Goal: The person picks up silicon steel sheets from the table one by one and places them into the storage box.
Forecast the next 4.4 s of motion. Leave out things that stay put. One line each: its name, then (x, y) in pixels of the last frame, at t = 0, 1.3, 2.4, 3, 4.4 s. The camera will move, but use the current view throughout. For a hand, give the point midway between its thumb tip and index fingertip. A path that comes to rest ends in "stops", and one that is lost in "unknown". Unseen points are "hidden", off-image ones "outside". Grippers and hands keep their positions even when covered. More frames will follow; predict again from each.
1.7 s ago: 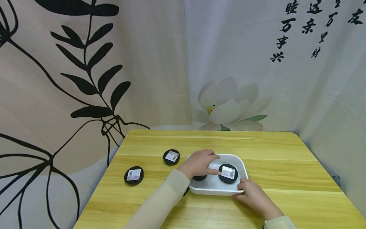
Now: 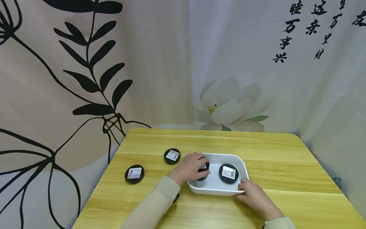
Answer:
left hand: (206, 167) (200, 168) (197, 167) (193, 165) (182, 161)

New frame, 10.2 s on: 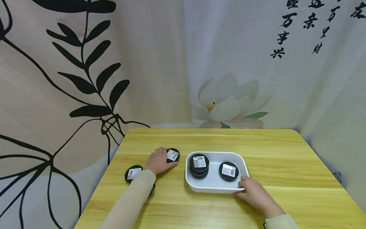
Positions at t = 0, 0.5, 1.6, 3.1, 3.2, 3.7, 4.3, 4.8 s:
black round steel sheet with barcode label: (172, 155) (174, 154) (173, 152) (182, 149) (183, 149) (185, 149) (187, 150) (189, 149)
left hand: (168, 156) (169, 154) (170, 152) (180, 148) (180, 148) unknown

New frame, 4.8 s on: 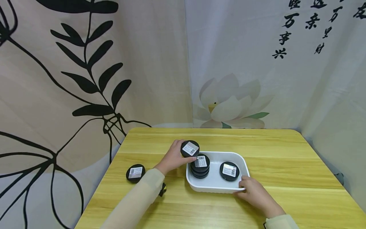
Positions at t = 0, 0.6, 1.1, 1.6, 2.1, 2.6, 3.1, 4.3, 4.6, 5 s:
black round steel sheet with barcode label: (190, 149) (193, 149) (195, 150) (198, 152) (201, 153) (203, 152) (204, 151) (209, 150) stops
left hand: (187, 148) (190, 149) (193, 150) (197, 152) (199, 153) (201, 151) (202, 151) (207, 149) stops

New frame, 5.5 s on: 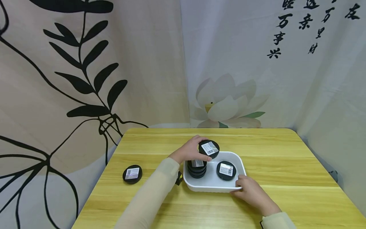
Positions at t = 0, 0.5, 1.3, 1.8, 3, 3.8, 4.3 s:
black round steel sheet with barcode label: (209, 149) (210, 150) (213, 152) (215, 155) (221, 160) (224, 164) (227, 166)
left hand: (207, 149) (207, 150) (211, 152) (213, 155) (219, 161) (222, 165) (223, 167)

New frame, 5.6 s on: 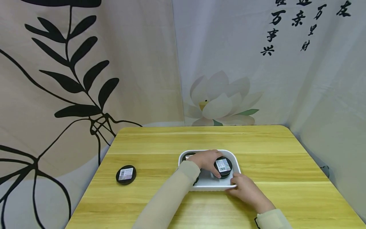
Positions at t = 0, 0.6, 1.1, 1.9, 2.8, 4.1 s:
left hand: (219, 167) (220, 166) (220, 167) (221, 164) (220, 159) (215, 156)

